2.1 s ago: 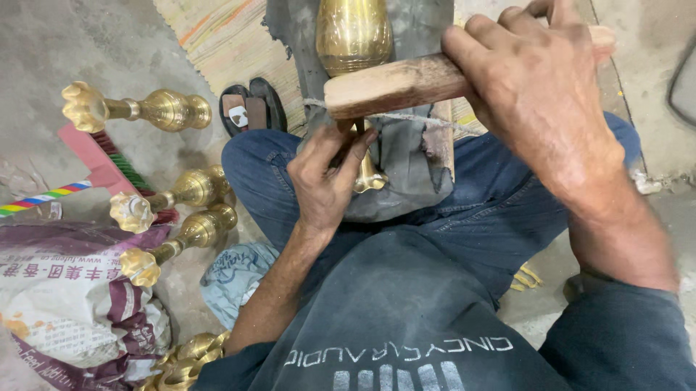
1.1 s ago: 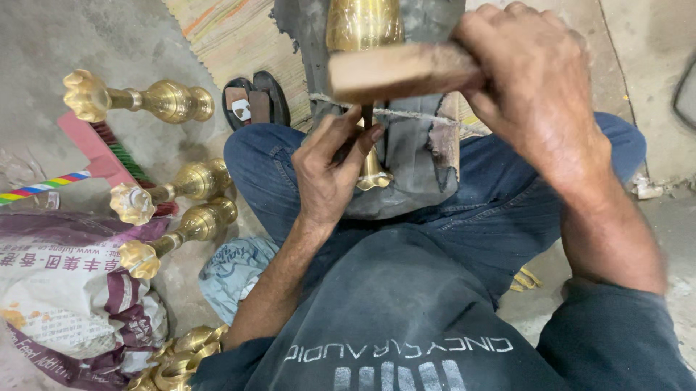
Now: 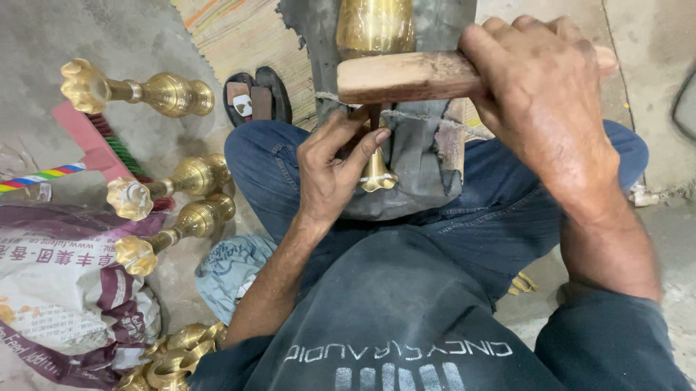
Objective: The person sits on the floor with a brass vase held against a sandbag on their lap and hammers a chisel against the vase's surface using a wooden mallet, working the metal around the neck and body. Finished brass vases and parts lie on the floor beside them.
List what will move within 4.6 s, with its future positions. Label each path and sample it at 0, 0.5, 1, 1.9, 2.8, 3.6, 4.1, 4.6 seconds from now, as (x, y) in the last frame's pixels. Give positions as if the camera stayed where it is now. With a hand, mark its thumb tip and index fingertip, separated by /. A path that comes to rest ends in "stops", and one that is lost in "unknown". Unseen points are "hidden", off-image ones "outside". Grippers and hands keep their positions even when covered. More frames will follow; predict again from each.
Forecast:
wooden mallet block: (470, 74) (465, 68) (469, 48) (470, 47) outside (471, 74) (485, 84) (487, 83)
dark metal chisel: (374, 121) (377, 118) (378, 117) (381, 122) (335, 126) (375, 122) (373, 130) (376, 122)
left hand: (386, 134)/(375, 117) (384, 137)/(374, 109) (386, 140)/(379, 107) (389, 146)/(386, 113) (349, 136)/(342, 109) (385, 136)/(370, 117) (382, 136)/(372, 110) (387, 136)/(374, 107)
right hand: (475, 82)/(482, 56) (473, 84)/(486, 53) (456, 75)/(486, 45) (451, 83)/(487, 54) (412, 64)/outside (471, 92)/(466, 47) (486, 90)/(488, 62) (485, 95)/(492, 67)

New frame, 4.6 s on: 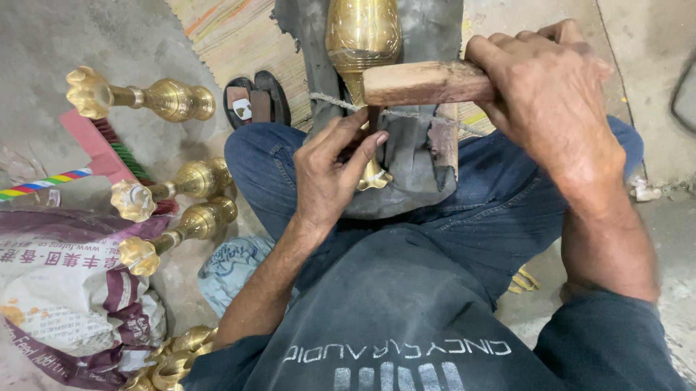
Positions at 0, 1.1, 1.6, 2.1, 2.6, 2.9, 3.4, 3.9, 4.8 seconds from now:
wooden mallet block: (481, 81) (473, 62) (470, 70) (476, 79) (471, 76) (466, 65) (466, 75) (471, 82) (459, 80)
left hand: (384, 136)/(370, 107) (382, 143)/(373, 110) (382, 142)/(370, 114) (383, 141)/(367, 115) (383, 143)/(368, 115) (381, 145)/(372, 111) (380, 145)/(368, 117) stops
right hand: (480, 93)/(485, 65) (462, 83)/(485, 59) (465, 94)/(480, 55) (477, 90)/(481, 64) (470, 88)/(474, 54) (455, 87)/(480, 59) (465, 98)/(463, 53) (465, 92)/(470, 62) (461, 95)/(457, 52)

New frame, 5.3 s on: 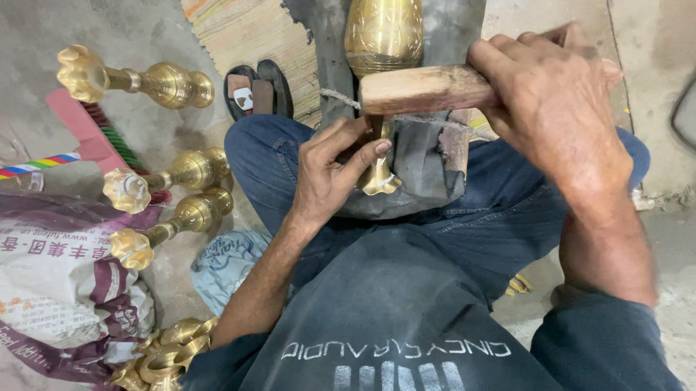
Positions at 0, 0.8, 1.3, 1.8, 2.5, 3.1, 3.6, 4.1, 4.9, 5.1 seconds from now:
wooden mallet block: (484, 85) (477, 96) (478, 86) outside outside (455, 39) (460, 50) (457, 41) (449, 39) (454, 43)
dark metal chisel: (375, 129) (373, 136) (300, 116) (345, 112) (343, 112) (359, 105) (362, 115) (361, 108) stops
engraved brass vase: (384, 52) (384, 52) (384, 52) (379, 53) (366, 44) (376, 29) stops
left hand: (386, 148)/(375, 126) (378, 155)/(373, 131) (315, 122)/(304, 96) (361, 123)/(348, 93) (358, 123)/(346, 98) (367, 124)/(353, 98) (369, 128)/(358, 108) (368, 127)/(356, 99) stops
right hand: (484, 95)/(486, 65) (483, 106)/(482, 77) (458, 103)/(480, 95) (406, 30)/outside (347, 42)/outside (443, 65)/(442, 14) (455, 61)/(460, 31) (461, 62)/(470, 33) stops

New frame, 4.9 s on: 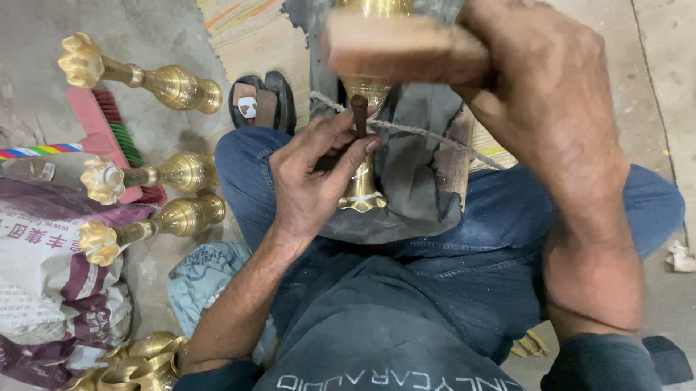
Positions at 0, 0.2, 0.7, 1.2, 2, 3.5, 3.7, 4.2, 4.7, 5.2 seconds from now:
wooden mallet block: (457, 54) (462, 59) (458, 39) (465, 33) (456, 44) (459, 42) (482, 36) (473, 65) (462, 47) (466, 43)
dark metal chisel: (360, 122) (362, 121) (363, 119) (365, 118) (365, 118) (371, 116) (372, 115) (372, 117) (369, 114) (372, 120)
left hand: (370, 145)/(357, 113) (371, 145)/(355, 114) (374, 146)/(359, 112) (375, 143)/(368, 107) (375, 145)/(370, 103) (376, 144)/(364, 109) (380, 145)/(366, 108) (378, 146)/(368, 111) (379, 143)/(374, 100) (377, 149)/(368, 110)
right hand: (468, 82)/(476, 46) (465, 79)/(476, 48) (463, 69)/(463, 21) (468, 72)/(471, 25) (464, 58)/(453, 13) (468, 75)/(468, 24) (446, 65)/(480, 16) (478, 76)/(486, 52) (487, 69)/(484, 25) (460, 80)/(467, 38)

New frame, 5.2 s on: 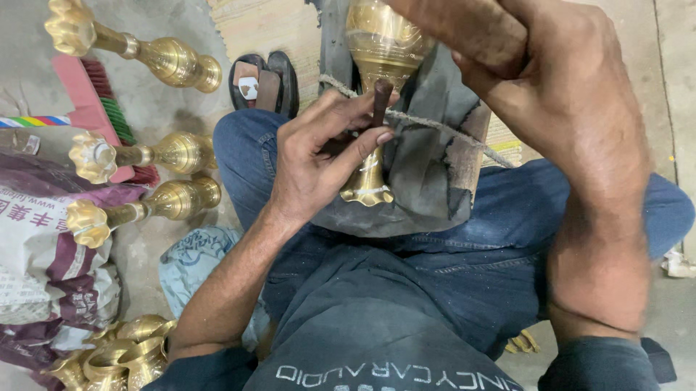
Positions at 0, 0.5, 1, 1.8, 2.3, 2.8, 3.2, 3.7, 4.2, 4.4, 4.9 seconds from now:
wooden mallet block: (484, 33) (475, 51) (488, 57) (485, 22) (479, 55) outside outside (468, 39) (485, 35) (482, 66) (471, 55)
dark metal chisel: (380, 109) (378, 107) (376, 112) (376, 106) (380, 110) (280, 119) (328, 122) (392, 114) (387, 116) (386, 123) (389, 114)
engraved brass vase: (387, 43) (387, 43) (387, 43) (387, 43) (387, 43) (393, 36) (401, 25) (385, 30) stops
left hand: (382, 140)/(376, 99) (384, 136)/(374, 100) (381, 135)/(372, 107) (384, 137)/(383, 90) (383, 138)/(379, 97) (297, 126)/(286, 100) (347, 138)/(332, 105) (394, 135)/(380, 104) (388, 141)/(377, 106) (391, 141)/(384, 110) (387, 141)/(377, 109)
right hand: (475, 72)/(487, 28) (493, 74)/(504, 41) (488, 67)/(489, 32) (493, 51)/(491, 14) (484, 71)/(498, 33) (413, 54)/outside (443, 49)/outside (478, 67)/outside (462, 67)/(501, 19) (470, 73)/(488, 29) (462, 75)/(480, 40)

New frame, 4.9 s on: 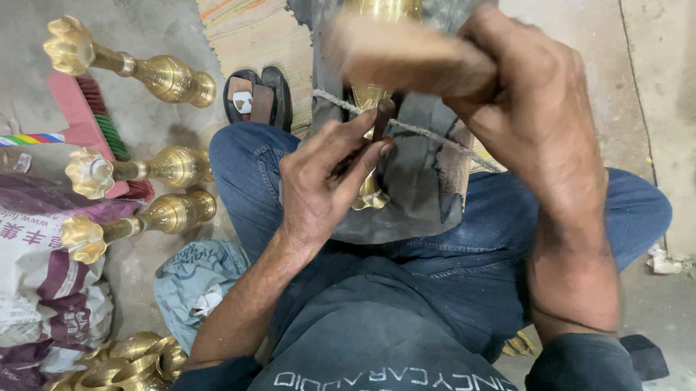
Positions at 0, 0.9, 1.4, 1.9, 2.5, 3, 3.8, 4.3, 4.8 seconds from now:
wooden mallet block: (457, 67) (455, 53) (466, 75) (461, 61) (468, 54) (458, 67) (481, 38) (490, 41) (459, 64)
right hand: (449, 86)/(464, 54) (441, 93)/(466, 56) (458, 86)/(477, 52) (466, 77)/(472, 45) (458, 81)/(480, 57) (464, 87)/(481, 52) (455, 68)/(490, 40) (457, 73)/(481, 25) (471, 74)/(471, 44)

